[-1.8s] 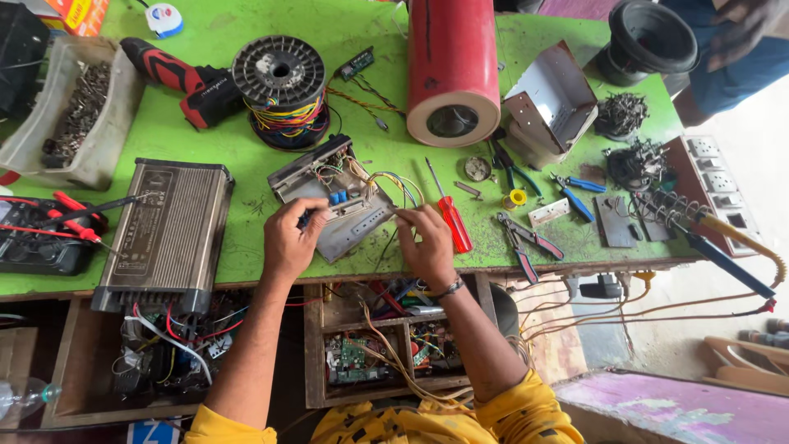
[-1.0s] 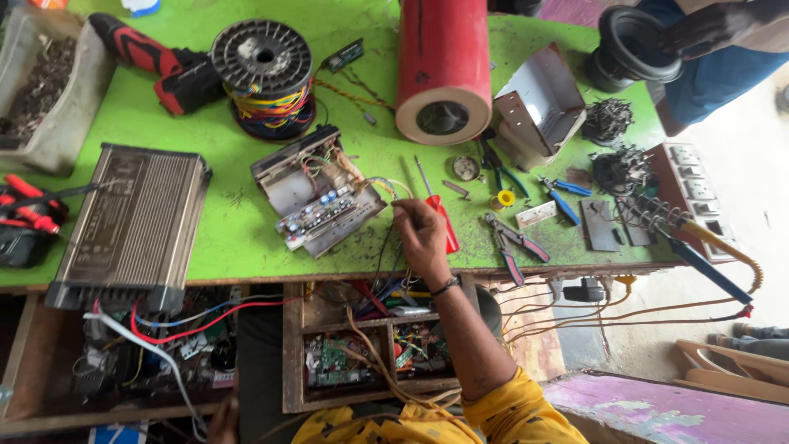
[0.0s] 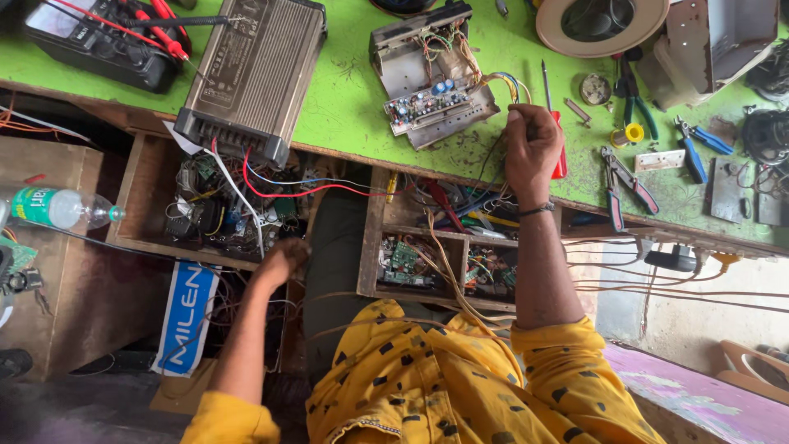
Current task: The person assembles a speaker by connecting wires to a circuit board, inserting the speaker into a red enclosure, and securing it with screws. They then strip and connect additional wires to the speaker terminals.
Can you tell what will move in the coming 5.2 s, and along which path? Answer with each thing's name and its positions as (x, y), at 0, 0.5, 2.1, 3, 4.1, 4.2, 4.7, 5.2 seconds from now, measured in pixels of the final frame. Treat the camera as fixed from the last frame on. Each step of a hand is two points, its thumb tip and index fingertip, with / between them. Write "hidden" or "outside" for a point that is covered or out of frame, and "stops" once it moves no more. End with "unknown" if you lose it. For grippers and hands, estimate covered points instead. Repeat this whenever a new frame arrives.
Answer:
open metal amplifier case with circuit board and wires: (432, 84) (432, 84) outside hidden hidden hidden hidden hidden
red power lead: (302, 192) (302, 192) (263, 197) (225, 200) (250, 202) (254, 198) (263, 194) (321, 194)
left hand: (311, 249)/(317, 249) (312, 260)/(318, 248) (390, 189)/(373, 172) (298, 190)/(293, 171) (315, 189)/(330, 201) (316, 192)/(323, 206) (306, 180)/(311, 186) (351, 191)/(351, 193)
right hand: (513, 112)/(510, 110) (513, 112)/(510, 109) outside/(473, 9) outside (311, 133)/(311, 140) (306, 115)/(305, 123) (302, 93)/(304, 105) (349, 64)/(354, 75)

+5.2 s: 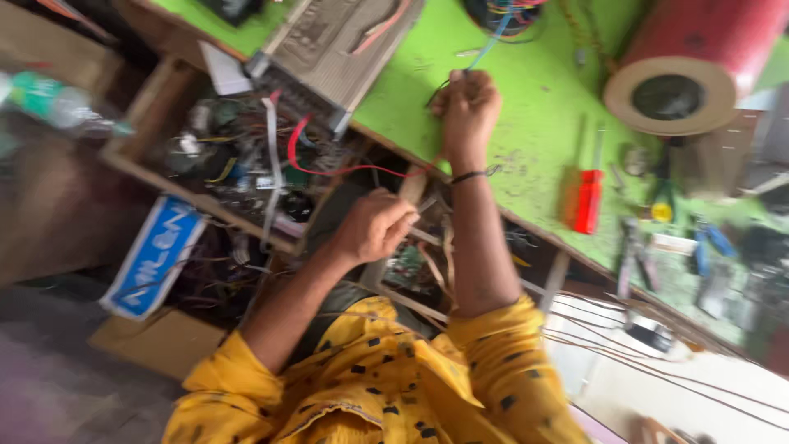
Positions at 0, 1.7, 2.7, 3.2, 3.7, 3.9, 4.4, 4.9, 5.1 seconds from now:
left hand: (410, 198)/(406, 199) outside outside (420, 1)/outside outside outside outside outside outside
right hand: (440, 75)/(440, 86) outside outside stops

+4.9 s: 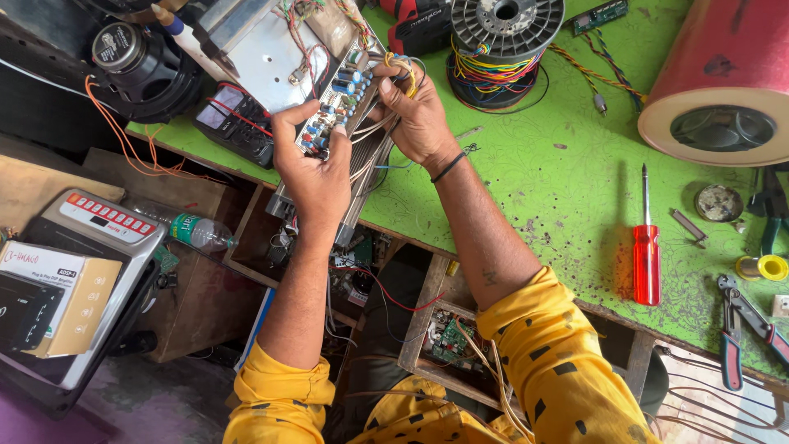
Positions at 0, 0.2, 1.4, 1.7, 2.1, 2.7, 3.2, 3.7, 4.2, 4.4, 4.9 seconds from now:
open metal amplifier case with circuit board and wires: (308, 64) (308, 63) (307, 60) (321, 55) (331, 47) (329, 51) (326, 63) (320, 49) (320, 53) stops
left hand: (339, 129)/(316, 109) (332, 125)/(310, 108) (325, 110)/(304, 90) (353, 128)/(331, 82) (354, 122)/(335, 83) (352, 128)/(332, 88) (347, 127)/(325, 91) (336, 122)/(318, 89) stops
right hand: (385, 83)/(381, 72) (384, 82)/(382, 72) (385, 85)/(386, 61) (395, 76)/(394, 62) (402, 75)/(406, 61) (401, 77)/(405, 57) (399, 78)/(405, 62) (395, 81)/(400, 68) stops

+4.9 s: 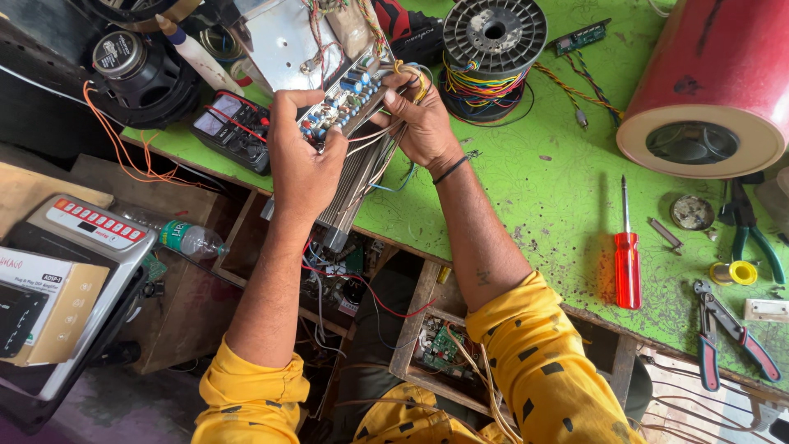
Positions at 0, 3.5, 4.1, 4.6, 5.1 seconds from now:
open metal amplifier case with circuit board and wires: (320, 67) (287, 61) stops
red cylindrical speaker: (713, 81) outside (584, 295) (573, 291) (600, 306)
white speaker cable: hidden hidden (496, 185) (550, 217) (564, 220)
right hand: (390, 93)/(396, 83) outside (567, 342)/(604, 296) (547, 433)/(563, 348) outside/(614, 360)

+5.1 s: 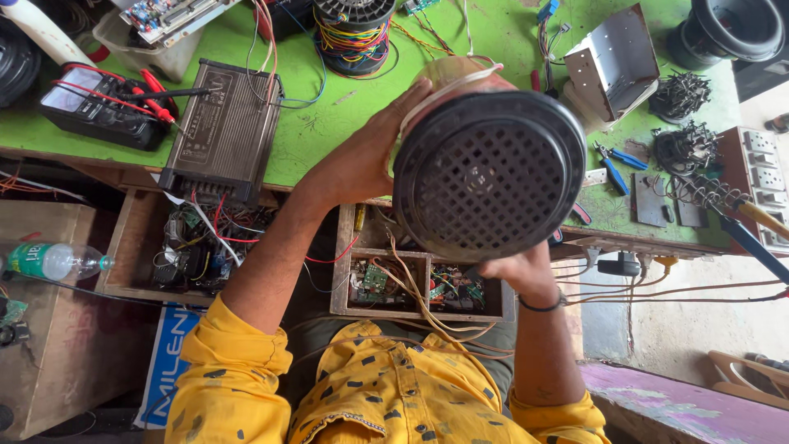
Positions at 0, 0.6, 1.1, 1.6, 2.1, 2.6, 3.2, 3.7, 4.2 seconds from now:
red cylindrical speaker: (481, 160) (459, 151) (470, 119) (471, 88) (468, 143) hidden hidden (447, 141) (447, 141)
red power lead: (253, 241) (253, 241) (253, 241) (253, 241) (253, 241) (253, 241) (253, 241) (253, 241) (253, 212)
white speaker cable: (444, 89) (472, 154) (387, 42) (309, 191) (241, 319) (323, 303) (326, 286) (300, 243) (295, 236)
left hand: (424, 193)/(428, 82) (399, 175)/(429, 149) (410, 76)/(423, 35) unknown
right hand: (495, 278)/(497, 193) (454, 272)/(509, 237) (459, 225)/(508, 201) (475, 161)/(514, 133) (483, 170)/(528, 144) (409, 327)/(402, 306) (647, 258)/(627, 252) (398, 284)/(406, 260) (350, 247)/(354, 243)

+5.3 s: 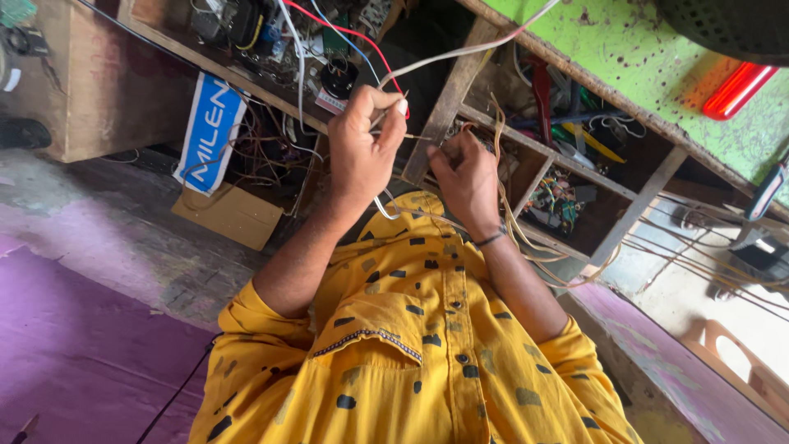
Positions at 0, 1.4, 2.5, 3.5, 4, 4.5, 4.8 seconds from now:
red cylindrical speaker: (730, 27) (730, 27) (730, 27) outside outside stops
red-handled screwdriver: (740, 86) (740, 86) (740, 86) outside (759, 123) (584, 179) (674, 191)
red power lead: (364, 39) (359, 46) (431, 56) stops
white speaker cable: (394, 76) (395, 79) (387, 89) (448, 79) stops
left hand: (403, 103)/(399, 107) (415, 114)/(407, 118) (463, 281)/(480, 229) outside outside unknown
right hand: (435, 151)/(450, 158) (432, 162)/(485, 130) (538, 223)/(538, 203) outside (713, 142)/(764, 92) (567, 202)/(603, 166) (658, 230)/(716, 207)

